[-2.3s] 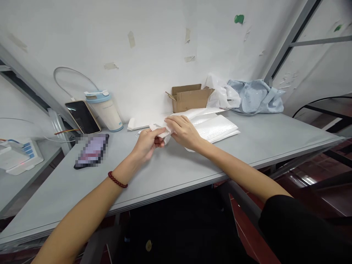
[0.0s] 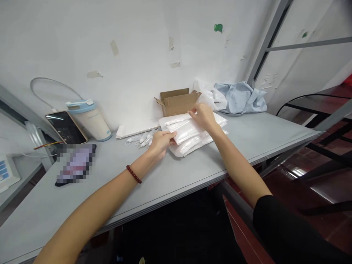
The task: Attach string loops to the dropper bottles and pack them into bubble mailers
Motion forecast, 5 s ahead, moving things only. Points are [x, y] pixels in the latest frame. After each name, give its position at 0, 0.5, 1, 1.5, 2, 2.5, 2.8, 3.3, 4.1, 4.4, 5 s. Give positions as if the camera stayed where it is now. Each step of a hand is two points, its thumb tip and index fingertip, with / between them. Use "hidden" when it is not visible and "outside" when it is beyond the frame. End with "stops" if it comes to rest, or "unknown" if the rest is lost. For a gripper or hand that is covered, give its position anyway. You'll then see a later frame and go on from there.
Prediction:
white bubble mailer: [191, 129] [195, 124] [186, 120] stops
white bubble mailer: [140, 128] [145, 126] [143, 126] [131, 117] [152, 120] [156, 119] [174, 128] [180, 128] [186, 133] stops
small white dropper bottle with string loop: hidden hidden hidden hidden hidden hidden hidden [128, 135] [146, 136] [151, 135] hidden
left hand: [179, 132]/[177, 137] [142, 131]/[141, 130] [135, 128]/[134, 131] [118, 124]/[120, 125] [145, 133]/[151, 133] [130, 126]/[131, 127] [150, 135]/[151, 135] [134, 135]/[135, 135] [146, 137]/[146, 135] [150, 134]/[153, 133] [138, 134]/[136, 142]
right hand: [190, 111]/[191, 113] [186, 114]/[186, 116] [181, 118]/[182, 121] [178, 116]/[178, 111] [170, 121]/[164, 122] [172, 124]/[166, 125] [161, 146]/[152, 123] [163, 135]/[157, 119] [164, 141]/[161, 127] [163, 137]/[162, 123] [166, 135]/[165, 121]

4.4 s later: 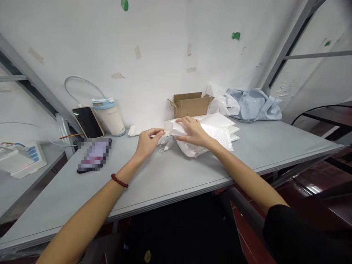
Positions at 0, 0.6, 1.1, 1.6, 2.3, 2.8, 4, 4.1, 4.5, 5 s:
white bubble mailer: [200, 136] [201, 135] [198, 135] [201, 132] [200, 134] [199, 135] [200, 136] [200, 137] [202, 137] [206, 143]
small white dropper bottle with string loop: hidden [152, 138] [165, 134] hidden hidden hidden hidden hidden hidden hidden
small white dropper bottle with string loop: hidden hidden hidden [158, 141] [160, 134] [166, 135] hidden hidden hidden hidden
left hand: [165, 133]/[167, 132] [154, 132]/[152, 139] [167, 136]/[169, 132] [159, 144]/[157, 147] [160, 136]/[157, 137] [163, 135]/[168, 135] [168, 145]/[170, 145] [166, 144]/[168, 144] [174, 143]/[174, 142] [174, 142]/[171, 141]
right hand: [176, 137]/[176, 124] [178, 135]/[179, 122] [173, 141]/[172, 129] [180, 131]/[180, 119] [176, 138]/[175, 127] [174, 141]/[172, 130] [173, 152]/[170, 133] [175, 153]/[172, 132] [176, 151]/[170, 137] [185, 130]/[188, 136]

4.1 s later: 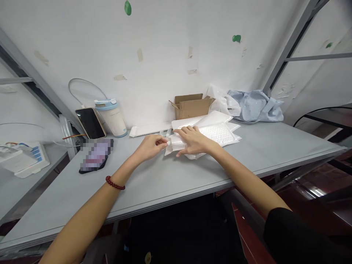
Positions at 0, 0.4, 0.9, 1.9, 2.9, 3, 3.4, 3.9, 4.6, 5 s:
white bubble mailer: [201, 138] [203, 138] [207, 145] [198, 143] [184, 165] [187, 168] [215, 154] [208, 109] [206, 118] [206, 118]
left hand: [167, 145]/[169, 145] [175, 144]/[175, 143] [175, 143]/[173, 142] [174, 145]/[179, 149] [165, 130]/[167, 132] [166, 132]/[169, 129] [170, 137]/[170, 134] [182, 110]/[176, 116] [152, 133]/[151, 133] [143, 125]/[144, 126]
right hand: [176, 154]/[173, 133] [177, 152]/[172, 138] [186, 131]/[189, 137] [184, 126]/[184, 130] [176, 131]/[178, 129] [177, 131]/[176, 127] [178, 135]/[179, 137] [177, 145]/[174, 148] [179, 132]/[180, 135] [186, 122]/[185, 122]

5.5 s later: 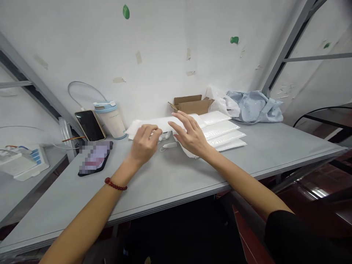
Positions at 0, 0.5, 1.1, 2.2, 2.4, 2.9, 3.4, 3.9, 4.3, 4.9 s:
white bubble mailer: [162, 125] [183, 125] [192, 140] [205, 140] [203, 139] stops
small white dropper bottle with string loop: hidden hidden hidden [146, 137] [153, 137] [166, 138] hidden hidden hidden hidden
small white dropper bottle with string loop: hidden hidden hidden hidden hidden hidden [153, 142] [146, 134] [158, 136] [164, 141]
left hand: [157, 132]/[161, 133] [153, 131]/[153, 128] [167, 139]/[166, 139] [147, 140]/[147, 140] [152, 139]/[152, 139] [166, 140]/[170, 139] [153, 145]/[151, 145] [145, 132]/[146, 136] [156, 136]/[157, 136] [166, 142]/[163, 142]
right hand: [179, 130]/[170, 126] [191, 128]/[184, 128] [176, 151]/[168, 129] [181, 137]/[177, 130] [180, 138]/[176, 132] [177, 142]/[173, 136] [178, 139]/[175, 133] [178, 140]/[176, 134] [177, 141]/[175, 134] [174, 147]/[171, 140]

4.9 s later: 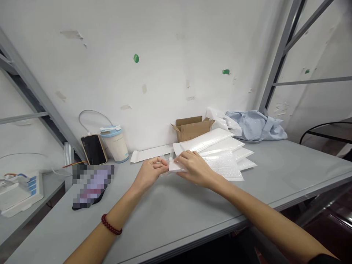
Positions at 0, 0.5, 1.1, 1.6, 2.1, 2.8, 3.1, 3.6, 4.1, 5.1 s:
white bubble mailer: [207, 165] [205, 169] [197, 168] [189, 163] [190, 166] [191, 162] [191, 159] [196, 157] [196, 142] [211, 145]
left hand: [170, 167]/[166, 167] [168, 163]/[162, 165] [170, 173]/[167, 176] [169, 168]/[169, 163] [166, 181]/[172, 166] [173, 169]/[171, 172] [162, 157]/[162, 168] [177, 175]/[177, 160] [168, 162]/[168, 170] [150, 159]/[149, 155]
right hand: [178, 172]/[175, 164] [176, 171]/[174, 162] [173, 179]/[169, 165] [184, 165]/[170, 157] [184, 167]/[172, 164] [182, 165]/[173, 164] [180, 163]/[171, 158] [181, 163]/[175, 163] [185, 156]/[175, 152] [191, 150]/[193, 150]

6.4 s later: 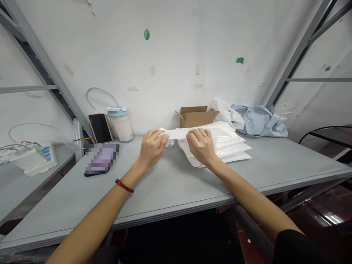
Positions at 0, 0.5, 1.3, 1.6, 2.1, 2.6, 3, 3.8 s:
white bubble mailer: [193, 133] [190, 138] [200, 150] [204, 148] [206, 150] [206, 150] [204, 150] [202, 152]
small white dropper bottle with string loop: [166, 144] [166, 144] [166, 144] [166, 144] [166, 148] [157, 140] [165, 137] [171, 143]
left hand: [166, 136]/[169, 135] [165, 144]/[166, 144] [173, 145]/[170, 152] [164, 138]/[165, 144] [167, 152]/[168, 151] [156, 138]/[155, 138] [163, 135]/[162, 136] [171, 143]/[173, 142]
right hand: [192, 135]/[188, 139] [183, 148]/[178, 140] [179, 155]/[173, 137] [182, 147]/[178, 136] [183, 145]/[181, 135] [183, 146]/[182, 136] [181, 148]/[180, 138] [177, 153]/[174, 142]

